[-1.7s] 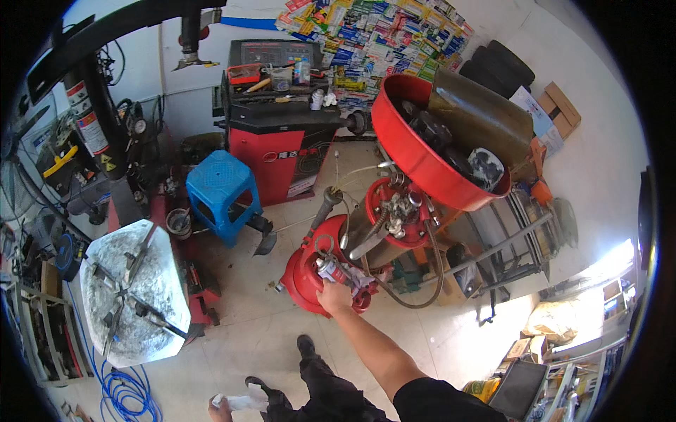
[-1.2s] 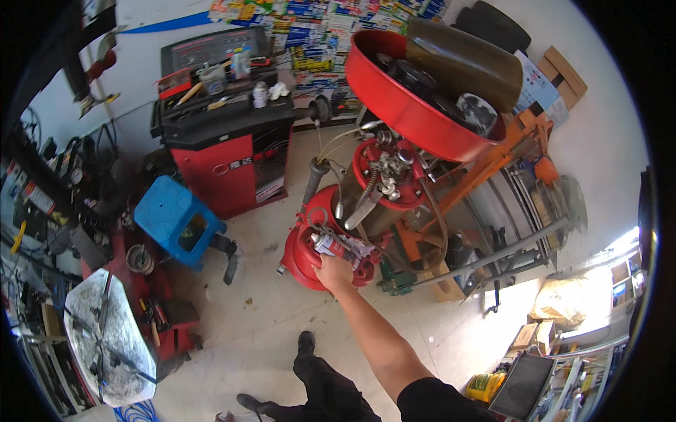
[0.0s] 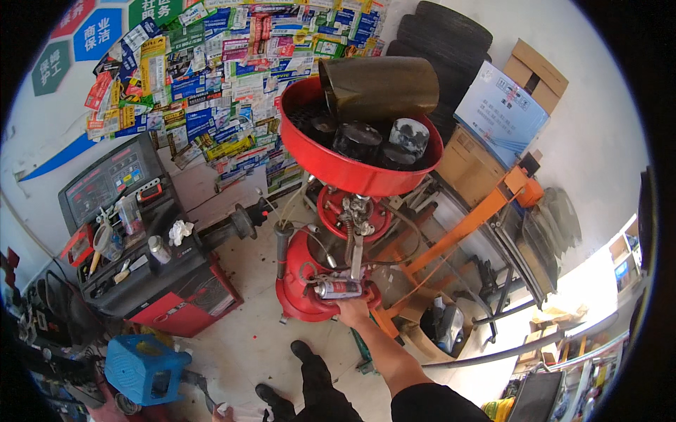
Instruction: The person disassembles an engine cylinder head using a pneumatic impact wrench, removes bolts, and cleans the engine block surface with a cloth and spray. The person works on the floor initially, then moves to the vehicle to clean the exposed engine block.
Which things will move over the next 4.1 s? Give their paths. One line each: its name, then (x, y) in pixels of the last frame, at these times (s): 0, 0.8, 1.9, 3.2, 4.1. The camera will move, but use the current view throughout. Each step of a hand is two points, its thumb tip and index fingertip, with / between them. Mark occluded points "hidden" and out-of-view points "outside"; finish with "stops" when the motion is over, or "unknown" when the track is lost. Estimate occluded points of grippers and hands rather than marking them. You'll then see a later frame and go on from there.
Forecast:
red wheeled waste oil drainer: (349, 218) (341, 192) (342, 196) (350, 214) (332, 183)
white cloth: (241, 415) (262, 381) (337, 404) outside hidden
left hand: (229, 406)/(226, 406) (254, 376)/(246, 369) (324, 412)/(315, 411) outside outside
right hand: (337, 313)/(339, 305) (332, 291)/(332, 287) (331, 292)/(332, 278) (355, 312)/(359, 302) (331, 280)/(336, 274)

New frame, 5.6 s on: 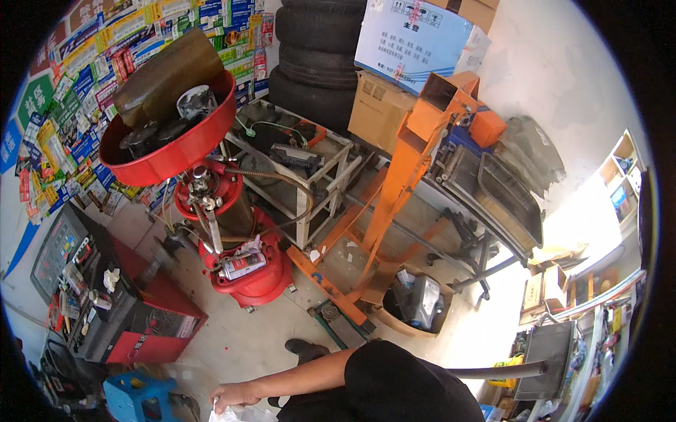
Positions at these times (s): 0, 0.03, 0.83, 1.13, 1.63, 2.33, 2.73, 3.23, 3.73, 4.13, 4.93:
white cloth: (239, 415) (239, 416) outside outside outside hidden hidden hidden hidden hidden hidden
left hand: outside/(216, 421) outside/(216, 421) outside outside outside unknown
right hand: (220, 413)/(216, 412) (221, 416)/(216, 413) outside outside outside unknown

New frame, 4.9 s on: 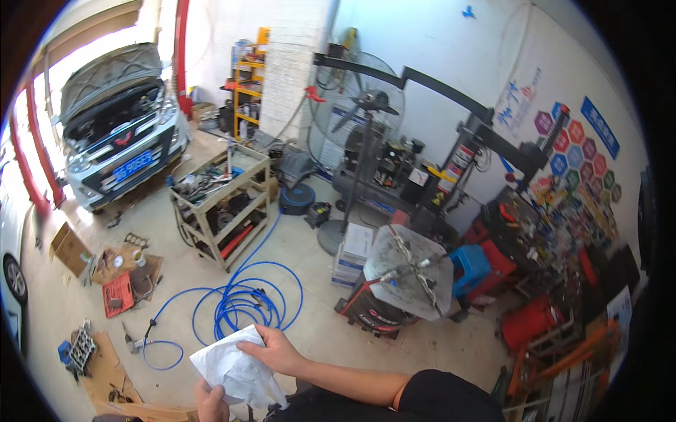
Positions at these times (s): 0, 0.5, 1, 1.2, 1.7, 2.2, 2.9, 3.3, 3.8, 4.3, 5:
white cloth: (238, 368) (246, 355) (271, 379) (304, 409) outside outside outside (173, 361) (144, 327) (95, 359) (107, 382)
left hand: (212, 384)/(215, 366) (236, 368)/(234, 362) (281, 392)/(270, 391) outside/(283, 419) outside outside outside (172, 374)/(170, 367) (141, 333)/(140, 330) (90, 357)/(98, 360) (102, 377)/(106, 380)
right hand: (239, 348)/(237, 341) (258, 356)/(248, 351) (278, 370)/(271, 374) (293, 394)/(285, 401) outside outside outside (173, 349)/(168, 324) (140, 325)/(144, 326) (103, 347)/(104, 347) (101, 289)/(106, 287)

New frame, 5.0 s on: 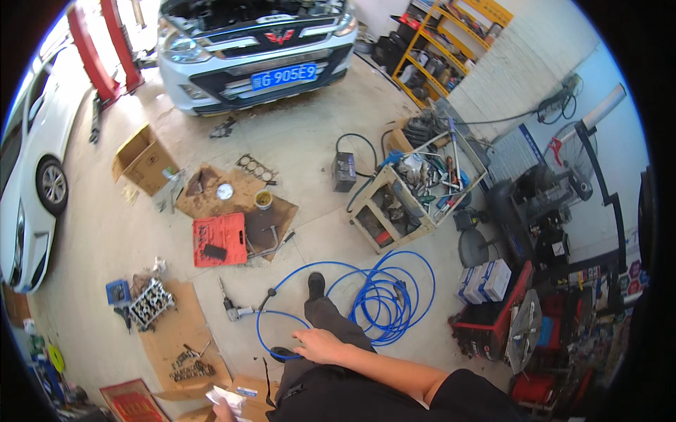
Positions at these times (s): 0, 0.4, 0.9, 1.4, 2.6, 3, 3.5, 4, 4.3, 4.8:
white cloth: (227, 400) (224, 282) (279, 138) (320, 61) (395, 24) (388, 33) (393, 18) (357, 23) (346, 32) (318, 36)
spray can with red label and straw: hidden hidden (486, 40) (486, 40) (486, 40) (483, 26) (419, 20) (393, 17) (377, 17) (347, 10)
left hand: (222, 396)/(221, 393) (221, 288)/(218, 286) (251, 183)/(246, 185) (317, 60)/(314, 63) (395, 23)/(394, 25) (388, 31)/(387, 34) (393, 16)/(388, 17) (359, 20)/(352, 24) (350, 30)/(343, 33) (322, 34)/(316, 39)
right hand: (294, 351)/(293, 337) (304, 262)/(304, 255) (334, 150)/(335, 150) (360, 78)/(363, 82) (477, 28)/(488, 32) (474, 14)/(481, 16) (421, 18)/(418, 10) (396, 16)/(392, 7) (381, 17)/(375, 7) (353, 11)/(345, 2)

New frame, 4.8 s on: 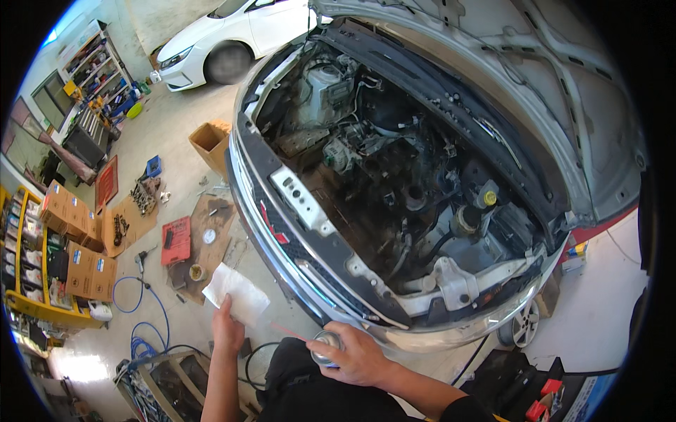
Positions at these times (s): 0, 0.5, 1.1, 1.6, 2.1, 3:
white cloth: (236, 293) (238, 225) (277, 193) (258, 229) (271, 237) (305, 201)
spray can with red label and straw: (327, 348) (282, 277) (474, 308) (553, 271) (542, 261) (535, 252)
left hand: (228, 299)/(235, 291) (232, 221)/(243, 221) (269, 184)/(274, 186) (252, 232)/(255, 222) (267, 239)/(269, 227) (302, 204)/(302, 198)
right hand: (320, 364)/(304, 342) (279, 293)/(274, 253) (478, 295)/(515, 319) (567, 269)/(569, 289) (554, 270)/(554, 296) (522, 281)/(540, 297)

